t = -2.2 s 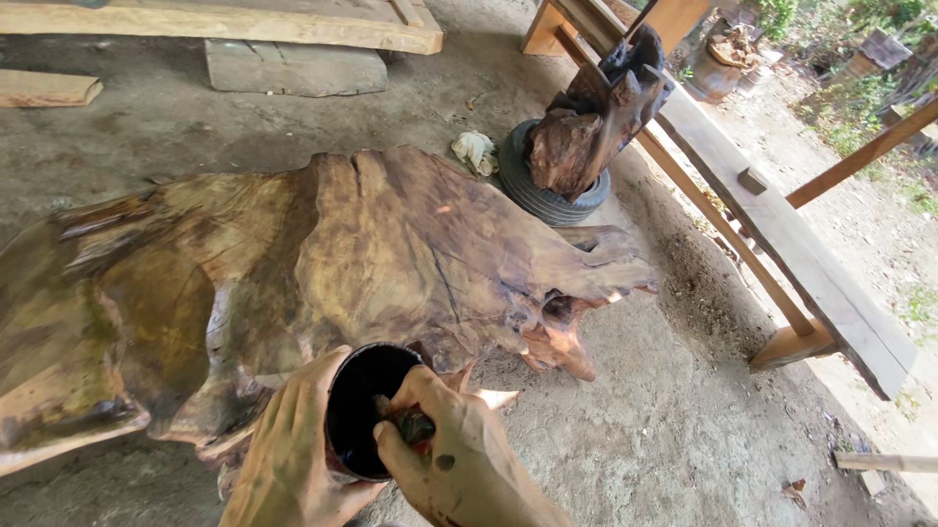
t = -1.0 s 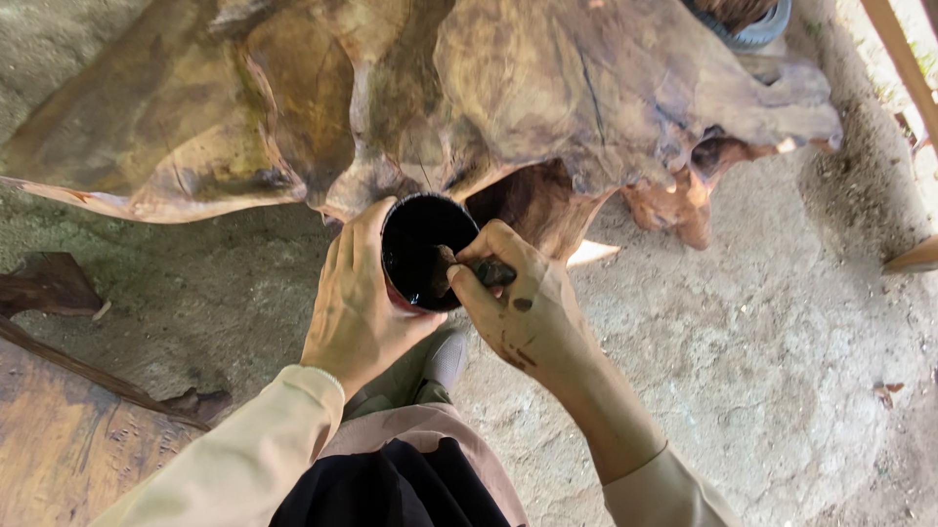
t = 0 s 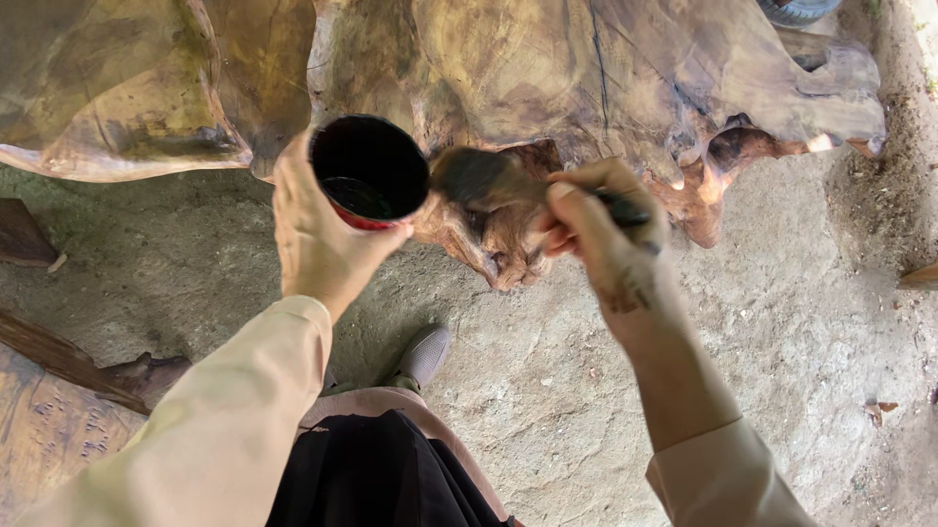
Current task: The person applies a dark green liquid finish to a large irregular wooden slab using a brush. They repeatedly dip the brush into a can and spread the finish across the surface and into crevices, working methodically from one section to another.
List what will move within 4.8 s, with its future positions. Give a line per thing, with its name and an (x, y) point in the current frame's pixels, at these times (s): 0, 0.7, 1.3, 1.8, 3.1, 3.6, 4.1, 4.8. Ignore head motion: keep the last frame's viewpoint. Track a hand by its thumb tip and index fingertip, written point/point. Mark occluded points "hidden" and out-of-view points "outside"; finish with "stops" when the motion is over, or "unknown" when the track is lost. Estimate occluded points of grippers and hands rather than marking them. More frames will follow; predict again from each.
red can with dark interior: (369, 173) (369, 183) (368, 181) (355, 199) (308, 245) (281, 246) (261, 255) (205, 264)
dark-handled paintbrush: (535, 190) (533, 123) (564, 152) (491, 123) (426, 68) (406, 93) (398, 112) (430, 77)
left hand: (404, 225)/(312, 127) (406, 238)/(311, 139) (407, 238)/(310, 133) (393, 255)/(295, 151) (351, 296)/(231, 203) (327, 297)/(199, 205) (305, 310)/(180, 213) (261, 314)/(107, 225)
right hand: (562, 191)/(559, 196) (542, 119)/(544, 117) (564, 152)/(571, 151) (486, 133)/(488, 127) (434, 67)/(442, 61) (413, 85)/(422, 87) (407, 109)/(413, 108) (427, 64)/(434, 63)

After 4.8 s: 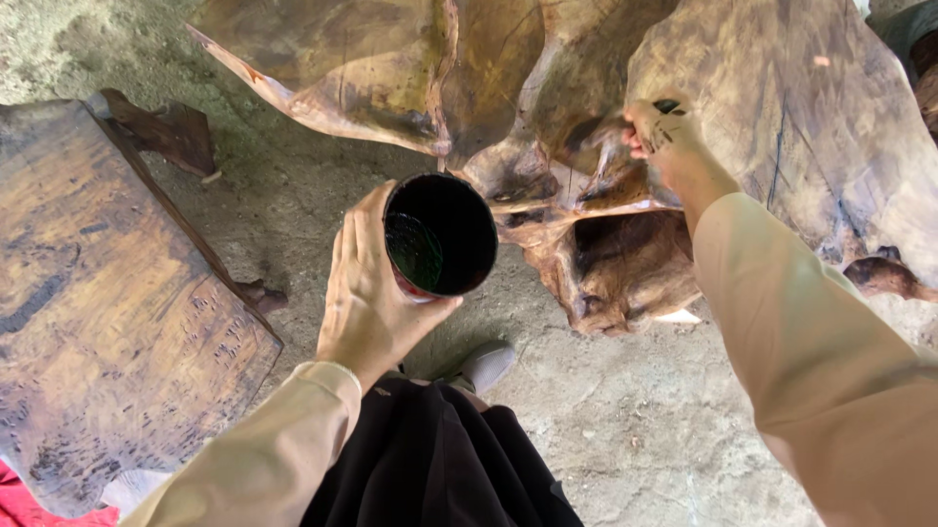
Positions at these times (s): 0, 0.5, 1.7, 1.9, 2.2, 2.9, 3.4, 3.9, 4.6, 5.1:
red can with dark interior: (440, 237) (443, 229) (438, 248) (434, 249) (427, 243) (407, 251) (397, 247) (392, 238) (391, 237) (385, 220)
dark-handled paintbrush: (620, 126) (620, 106) (649, 168) (614, 200) (596, 208) (537, 179) (519, 163) (509, 178) (511, 185) (506, 170)
left hand: (457, 293)/(389, 182) (456, 290)/(393, 174) (454, 308)/(392, 193) (449, 307)/(386, 195) (440, 298)/(378, 183) (428, 305)/(359, 198) (416, 302)/(348, 192) (415, 294)/(341, 185) (412, 291)/(339, 184) (411, 275)/(328, 161)
right hand: (623, 114)/(628, 115) (621, 108)/(623, 101) (656, 165)/(657, 165) (624, 195)/(629, 197) (581, 210)/(586, 211) (529, 185)/(536, 182) (527, 170)/(529, 167) (513, 184)/(515, 183) (520, 186)/(524, 187) (505, 175)/(508, 175)

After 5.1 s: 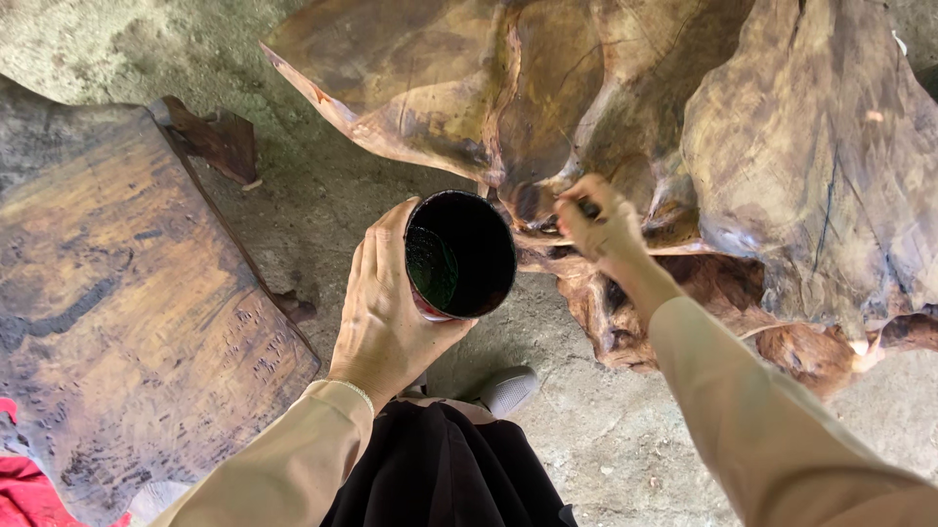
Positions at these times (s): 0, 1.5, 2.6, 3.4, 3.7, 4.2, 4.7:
red can with dark interior: (459, 256) (555, 149) (514, 157) (449, 138) (457, 132) (454, 120) (454, 121)
dark-handled paintbrush: (558, 203) (550, 70) (507, 67) (525, 51) (515, 101) (518, 72) (525, 97)
left hand: (476, 311)/(412, 197) (574, 208)/(501, 99) (535, 213)/(454, 107) (478, 195)/(387, 81) (483, 192)/(394, 77) (477, 183)/(393, 63) (477, 181)/(395, 62)
right hand: (558, 209)/(560, 209) (550, 67)/(555, 71) (502, 35)/(511, 34) (523, 47)/(529, 49) (512, 103)/(522, 108) (517, 68)/(524, 70) (523, 88)/(528, 87)

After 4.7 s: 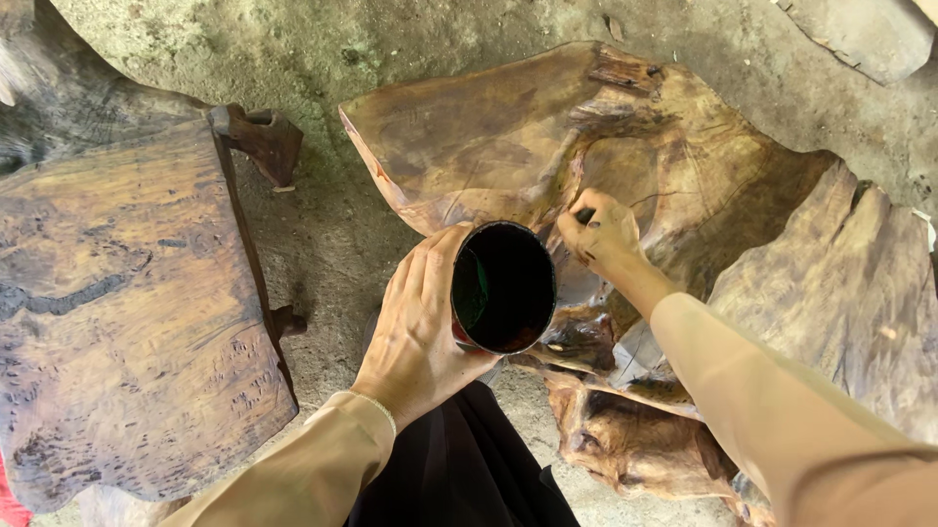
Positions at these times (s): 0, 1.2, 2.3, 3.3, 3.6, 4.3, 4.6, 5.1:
red can with dark interior: (503, 288) (499, 307) (362, 366) (388, 419) (366, 415) (268, 371) (257, 363) (266, 358)
dark-handled paintbrush: (572, 220) (563, 195) (368, 158) (374, 131) (357, 113) (377, 144) (385, 128) (404, 184)
left hand: (506, 341)/(466, 224) (502, 367)/(461, 242) (388, 413)/(292, 311) (433, 446)/(298, 410) (415, 442)/(276, 406) (330, 406)/(170, 351) (322, 397)/(154, 340) (335, 389)/(165, 332)
right hand: (572, 210)/(578, 212) (561, 194)/(567, 190) (351, 197)/(359, 187) (351, 106)/(369, 114) (324, 88)/(348, 98) (353, 117)/(376, 135) (390, 127)/(398, 135) (391, 187)/(405, 187)

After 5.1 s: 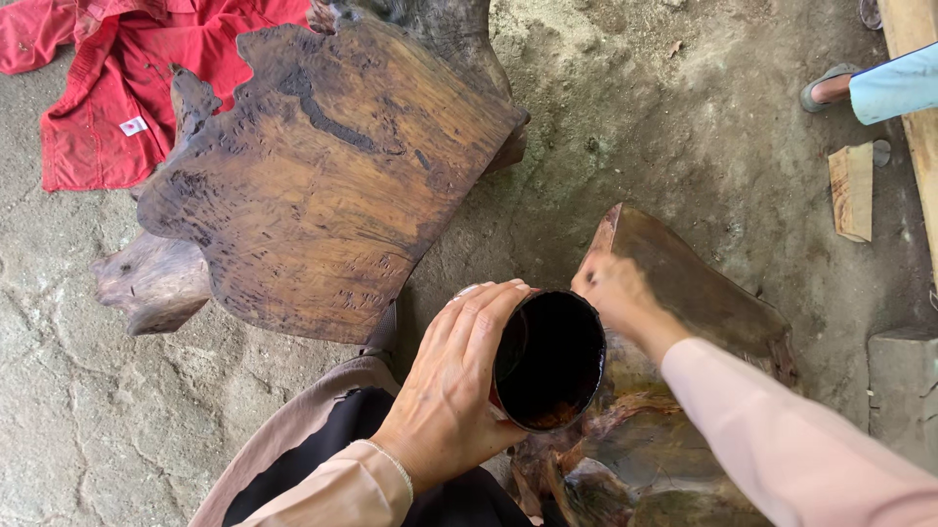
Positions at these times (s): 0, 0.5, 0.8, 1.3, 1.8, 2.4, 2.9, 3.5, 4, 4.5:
red can with dark interior: (548, 360) (542, 367) (528, 347) (523, 369) (507, 436) (425, 472) (427, 445) (399, 380) (373, 360) (365, 338)
dark-handled paintbrush: (591, 278) (588, 268) (576, 295) (579, 326) (595, 346) (574, 307) (589, 338) (586, 325) (549, 393) (558, 389)
left hand: (548, 417)/(524, 288) (536, 420)/(521, 295) (524, 401)/(508, 278) (499, 421)/(509, 297) (487, 480)/(495, 367) (415, 512)/(398, 419) (416, 489)/(404, 388) (382, 434)/(378, 318) (362, 410)/(356, 300) (356, 392)/(349, 275)
right hand: (583, 272)/(586, 279) (587, 261)/(584, 268) (564, 341)/(570, 316) (564, 358)/(578, 326) (566, 346)/(581, 343) (570, 302)/(570, 301) (584, 343)/(569, 347) (579, 331)/(568, 339) (540, 378)/(538, 383) (542, 364)/(540, 369)

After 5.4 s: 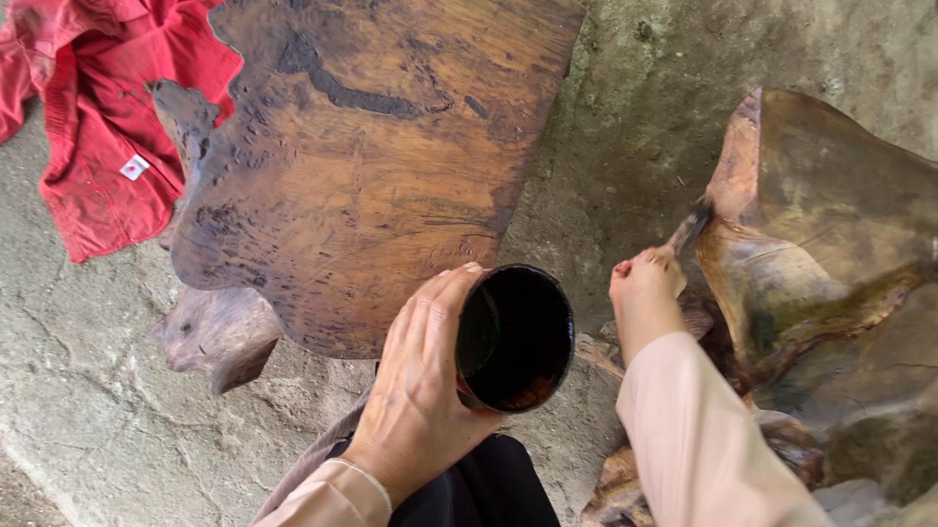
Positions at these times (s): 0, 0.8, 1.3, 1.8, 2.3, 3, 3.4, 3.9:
red can with dark interior: (514, 338) (501, 314) (512, 323) (525, 335) (589, 367) (600, 385) stops
dark-handled paintbrush: (682, 236) (681, 277) (696, 253) (715, 373) (710, 355) (681, 283) (705, 353) (710, 421)
left hand: (516, 398)/(474, 268) (498, 380)/(452, 241) (507, 386)/(470, 250) (518, 399)/(485, 259) (575, 431)/(557, 291) (579, 441)/(571, 311) stops
right hand: (659, 250)/(651, 253) (649, 262)/(649, 267) (658, 273)/(652, 278) (703, 363)/(696, 358) (711, 363)/(705, 358) (680, 295)/(681, 295) (710, 348)/(701, 348) (713, 375)/(703, 377)

